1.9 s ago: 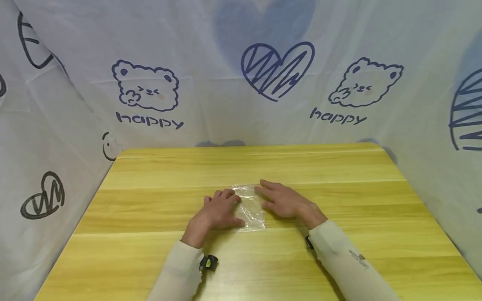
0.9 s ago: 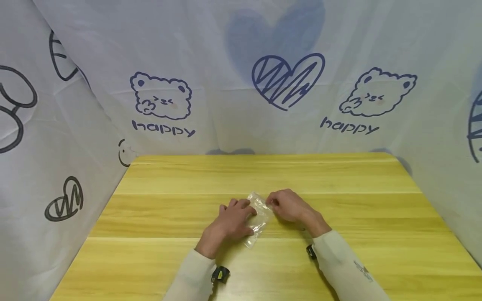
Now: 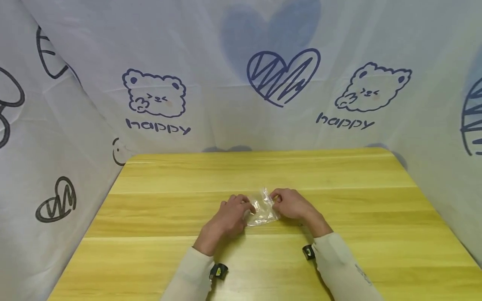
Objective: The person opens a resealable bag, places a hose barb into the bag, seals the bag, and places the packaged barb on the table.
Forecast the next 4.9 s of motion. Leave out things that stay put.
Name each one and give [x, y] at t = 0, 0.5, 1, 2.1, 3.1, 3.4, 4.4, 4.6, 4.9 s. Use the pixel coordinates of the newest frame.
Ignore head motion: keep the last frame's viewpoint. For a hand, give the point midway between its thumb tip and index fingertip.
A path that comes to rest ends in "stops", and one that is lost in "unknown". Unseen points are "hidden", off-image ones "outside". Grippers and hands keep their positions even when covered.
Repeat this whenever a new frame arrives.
left hand: [247, 214] [254, 211] [261, 207] stops

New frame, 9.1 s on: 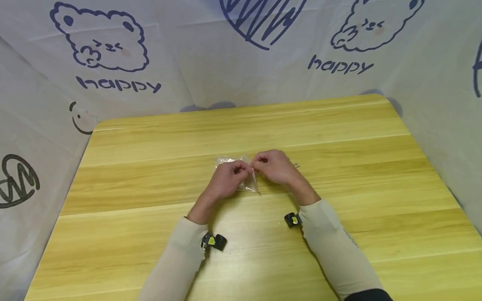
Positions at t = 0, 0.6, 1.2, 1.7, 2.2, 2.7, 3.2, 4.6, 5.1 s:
right hand: [250, 165] [258, 163] [257, 169] [257, 166] [257, 166] [259, 171] [258, 171] [287, 159] [295, 165]

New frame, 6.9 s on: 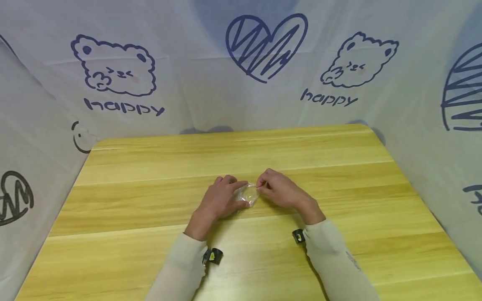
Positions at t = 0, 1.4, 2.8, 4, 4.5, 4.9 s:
small metal hose barb: hidden hidden [289, 187] [279, 183] [257, 185] hidden
right hand: [256, 187] [279, 183] [286, 186] [276, 182] [256, 185] [249, 191]

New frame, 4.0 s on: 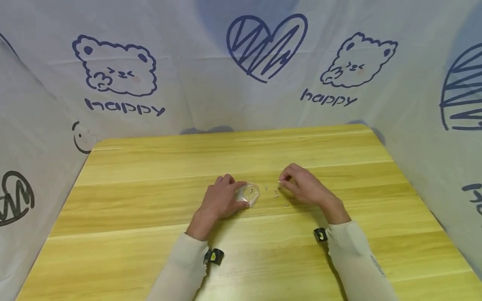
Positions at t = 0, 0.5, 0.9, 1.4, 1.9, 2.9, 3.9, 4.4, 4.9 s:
small metal hose barb: [279, 182] [258, 185] hidden hidden hidden hidden hidden hidden hidden
small metal hose barb: [291, 199] hidden hidden hidden hidden [291, 198] [277, 185] [258, 188] hidden
right hand: [277, 181] [257, 184] [250, 191] [259, 186] [277, 183] [288, 198] [275, 184] [257, 187] [250, 191]

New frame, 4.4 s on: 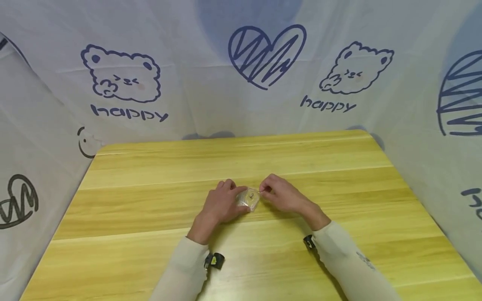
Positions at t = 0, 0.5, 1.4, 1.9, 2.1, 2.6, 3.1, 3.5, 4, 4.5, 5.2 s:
small metal hose barb: [285, 184] [285, 184] [285, 184] [285, 184] [285, 184] [285, 184] [286, 184] [286, 184] [284, 184] [271, 182] [252, 197]
right hand: [258, 191] [251, 195] [269, 187] [285, 186] [288, 184] [284, 184] [283, 184] [283, 185] [281, 184] [269, 183] [251, 195]

